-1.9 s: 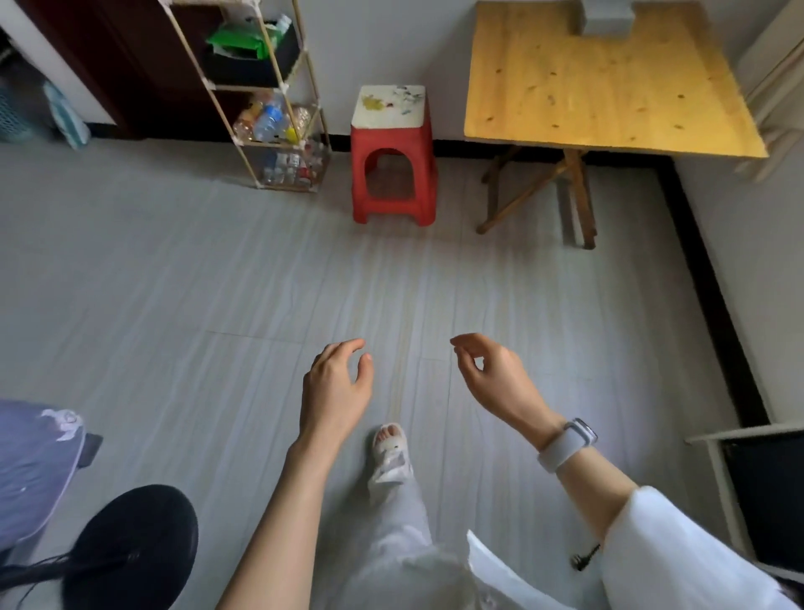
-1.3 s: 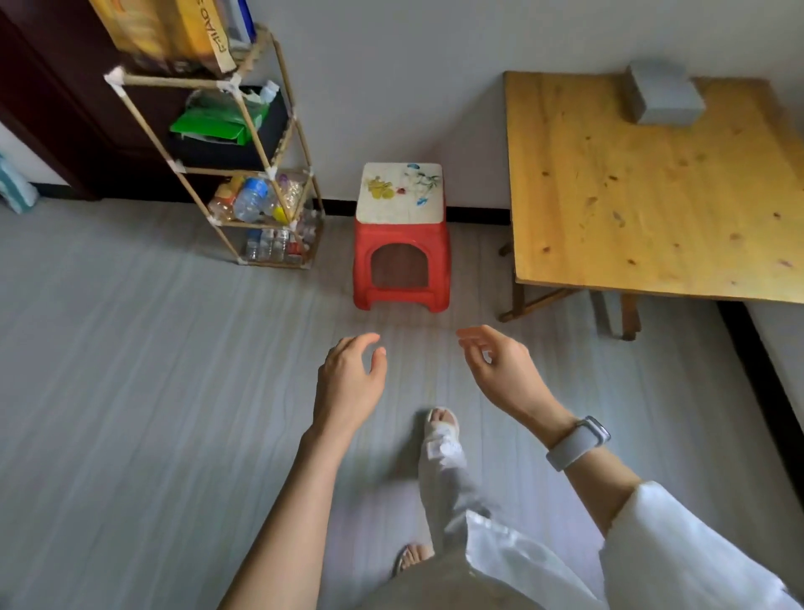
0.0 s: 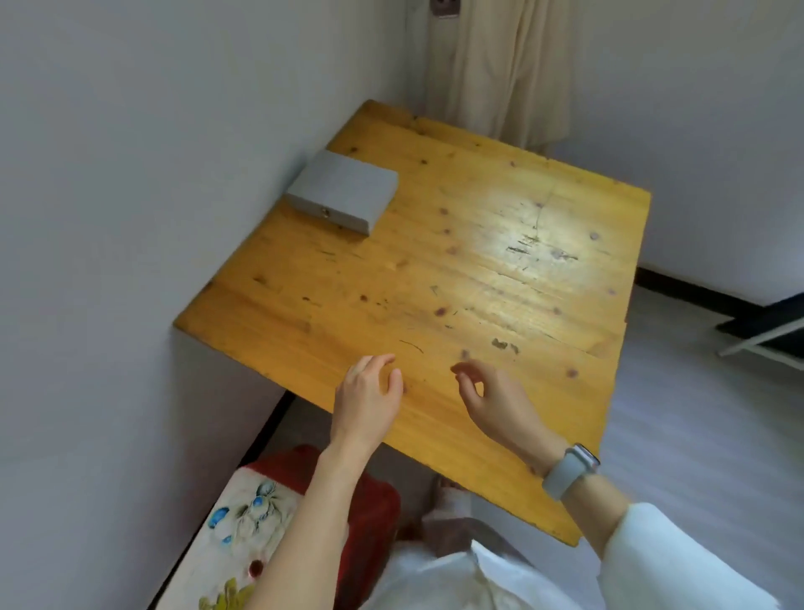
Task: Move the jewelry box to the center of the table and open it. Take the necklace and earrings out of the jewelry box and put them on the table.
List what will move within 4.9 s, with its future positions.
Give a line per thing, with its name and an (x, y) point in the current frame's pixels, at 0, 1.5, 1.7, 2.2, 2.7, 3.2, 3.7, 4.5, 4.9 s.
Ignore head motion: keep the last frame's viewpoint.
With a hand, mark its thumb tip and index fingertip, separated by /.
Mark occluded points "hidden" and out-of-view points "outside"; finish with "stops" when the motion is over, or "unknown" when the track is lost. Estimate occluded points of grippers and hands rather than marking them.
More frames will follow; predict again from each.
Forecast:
gray jewelry box: (343, 191) (344, 193) (344, 197) (333, 257) (337, 262) (333, 262) (322, 264) (344, 244) (343, 241)
left hand: (397, 363)/(394, 348) (314, 199)/(292, 186) (313, 205)/(290, 190) (292, 273)/(269, 257) (288, 289)/(266, 265) (290, 287)/(265, 265) (277, 233)/(259, 207) (290, 157)/(297, 142) (288, 157)/(295, 141)
right hand: (459, 367)/(451, 360) (352, 213)/(372, 202) (357, 221)/(375, 209) (346, 287)/(363, 270) (322, 298)/(317, 279) (328, 290)/(342, 272) (333, 252)/(342, 230) (362, 185)/(368, 160) (302, 173)/(312, 178)

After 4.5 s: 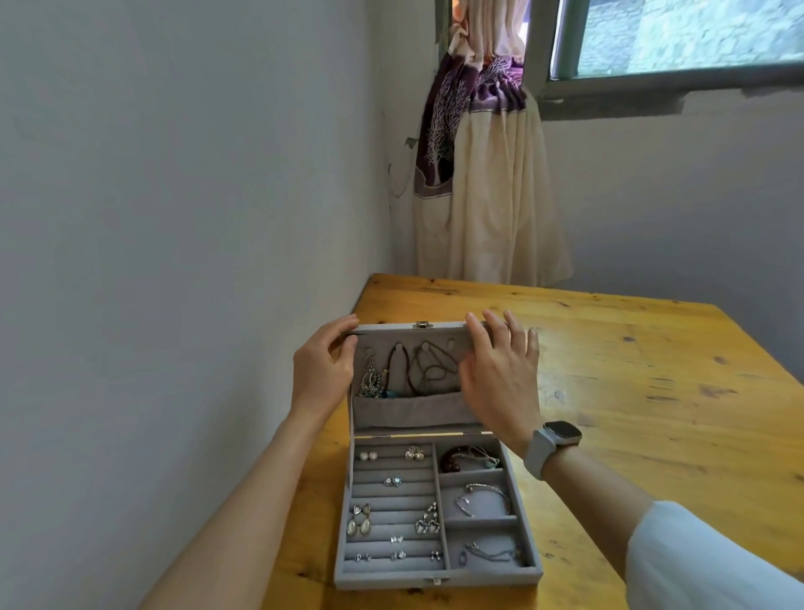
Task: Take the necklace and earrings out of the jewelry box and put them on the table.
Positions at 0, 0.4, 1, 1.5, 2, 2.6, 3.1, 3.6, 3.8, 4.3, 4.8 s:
blue feather earrings: (373, 381) (367, 383) (383, 359) outside outside (623, 521) (616, 484) (588, 475) (598, 474) stops
left hand: (352, 336)/(359, 316) (346, 338)/(356, 314) (346, 340)/(356, 313) (491, 530)/(505, 512) outside (612, 495)/(600, 455) (605, 469)/(595, 424) (582, 466)/(580, 439) (528, 424)/(531, 409) (372, 348)/(369, 297) (361, 366)/(367, 329)
right hand: (470, 354)/(471, 318) (375, 356)/(383, 360) (389, 317)/(388, 318) outside (669, 609)/(656, 602) (647, 492)/(639, 494) (668, 478)/(650, 446) (618, 485)/(600, 451) (579, 444)/(556, 425) (432, 356)/(425, 344) (409, 335)/(410, 337)

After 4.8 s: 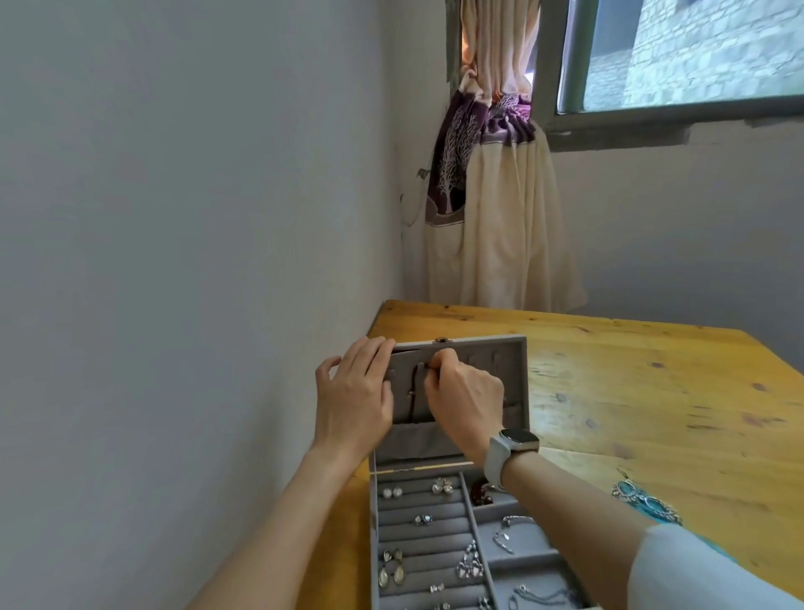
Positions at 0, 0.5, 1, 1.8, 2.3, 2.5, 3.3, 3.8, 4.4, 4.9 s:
red bead necklace: (418, 385) (429, 315) (641, 487) (770, 577) (764, 589) (759, 582) (751, 555) stops
cord necklace with round pendant: (457, 384) (457, 384) (457, 384) (457, 384) (457, 384) (457, 384) (457, 384) (446, 376) (454, 311) (708, 437)
left hand: (384, 389)/(390, 350) (376, 341)/(375, 309) (589, 470)/(645, 507) outside outside outside (412, 395)/(399, 348) (409, 404)/(395, 352) (408, 368)/(398, 319) (648, 438)/(715, 474)
right hand: (435, 355)/(436, 358) (444, 217)/(446, 218) (656, 352)/(664, 357) (773, 483)/(762, 478) (759, 532)/(726, 487) (740, 517)/(708, 480) (475, 376)/(468, 363) (454, 352)/(458, 352) (468, 240)/(471, 243) (744, 312)/(716, 297)

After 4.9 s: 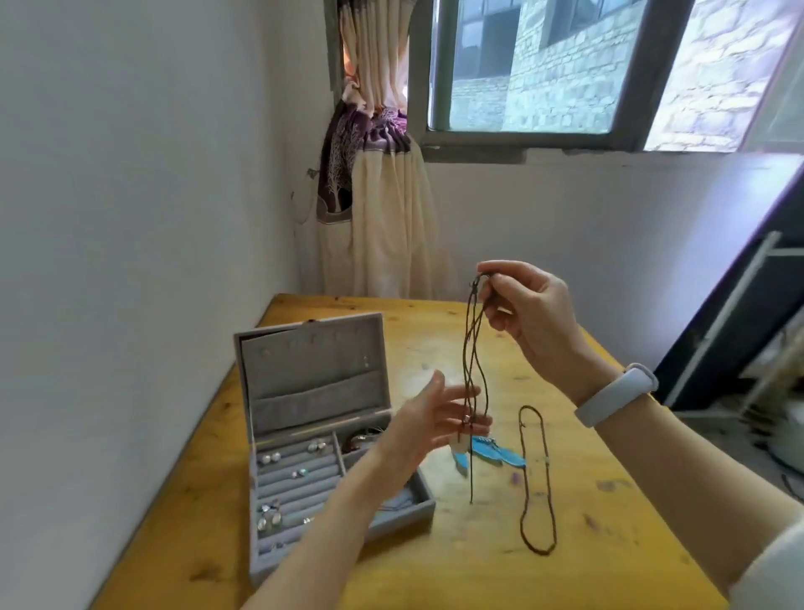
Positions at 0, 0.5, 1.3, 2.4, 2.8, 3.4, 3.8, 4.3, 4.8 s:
cord necklace with round pendant: (474, 365) (613, 483) (592, 475) (589, 455) stops
thin silver chain with fishtail pendant: hidden hidden hidden hidden (344, 351) (328, 326) (327, 324) (516, 449) (649, 508)
left hand: (444, 372)/(486, 392) (610, 519)/(598, 487) (599, 548)/(589, 511) (325, 358)/(320, 330) (299, 367)/(290, 326) (299, 366)/(300, 322) (314, 329)/(314, 300) (515, 467)/(525, 461) (598, 528)/(603, 517)
right hand: (490, 281)/(473, 272) (639, 426)/(628, 426) (585, 464)/(577, 433) (401, 361)/(391, 355) (345, 341)/(352, 340) (336, 293)/(338, 295) (356, 260)/(353, 264) (515, 378)/(516, 381) (662, 444)/(654, 429)

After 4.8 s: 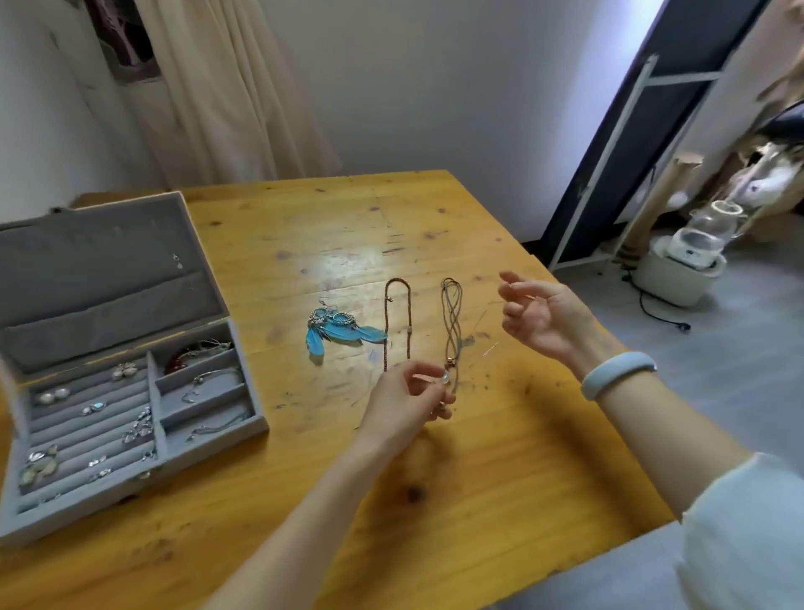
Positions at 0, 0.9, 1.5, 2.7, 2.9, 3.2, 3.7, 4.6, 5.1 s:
gray jewelry box: (123, 358) (123, 358) (123, 358) (123, 358) (123, 358) (123, 358) (156, 354) (168, 363) (168, 363)
thin silver chain with fishtail pendant: (481, 356) (491, 313) (495, 321) stops
thin silver chain with white pendant: (176, 259) (176, 259) (176, 259) (176, 259) (176, 259) (176, 253) (176, 243) (58, 176) (392, 304)
left hand: (440, 385)/(447, 372) (481, 336)/(489, 323) (488, 349)/(496, 335) (460, 366)/(462, 346) (367, 310)/(370, 299) (143, 239)/(144, 212) (99, 265)/(75, 213) (71, 201)/(60, 153) (359, 277)/(433, 299)
right hand: (507, 290)/(500, 276) (500, 276)/(492, 275) (502, 281)/(493, 283) (483, 295)/(469, 277) (415, 279)/(398, 267) (254, 231)/(240, 222) (163, 230)/(182, 231) (48, 12)/(28, 11) (367, 161)/(352, 160)

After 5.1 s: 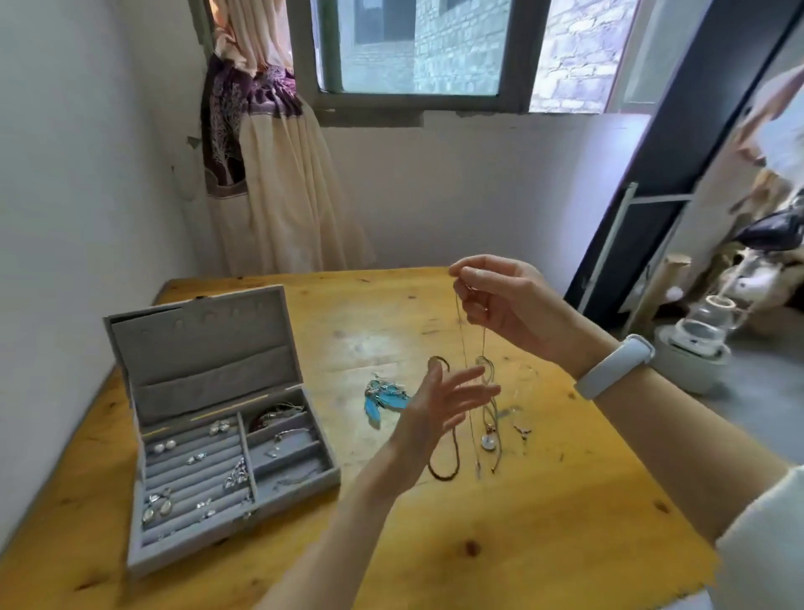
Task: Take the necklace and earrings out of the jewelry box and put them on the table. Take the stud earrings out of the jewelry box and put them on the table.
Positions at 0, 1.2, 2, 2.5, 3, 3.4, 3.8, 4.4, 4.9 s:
thin silver chain with white pendant: (472, 371) (559, 402) (566, 410) (568, 410) (568, 405) (568, 405) hidden hidden hidden
pearl stud earring: (158, 448) (158, 448) (158, 448) (158, 448) (158, 448) (158, 448) (158, 448) (164, 444) (249, 540)
pearl stud earring: (170, 444) (170, 444) (170, 444) (170, 444) (170, 444) (170, 444) (170, 444) (202, 436) (292, 524)
left hand: (440, 352)/(491, 370) (557, 451)/(558, 440) (568, 468)/(562, 443) (578, 485)/(578, 458) (471, 423)/(471, 408) (247, 461)/(254, 440) (160, 471)/(155, 451) (158, 454)/(153, 441) (246, 547)/(245, 533)
right hand: (456, 276)/(448, 276) (560, 358)/(552, 357) (565, 381)/(559, 358) (561, 383)/(556, 360) (502, 389)/(488, 382) (335, 420)/(317, 417) (193, 435)/(186, 426) (204, 438)/(198, 434) (298, 531)/(288, 520)

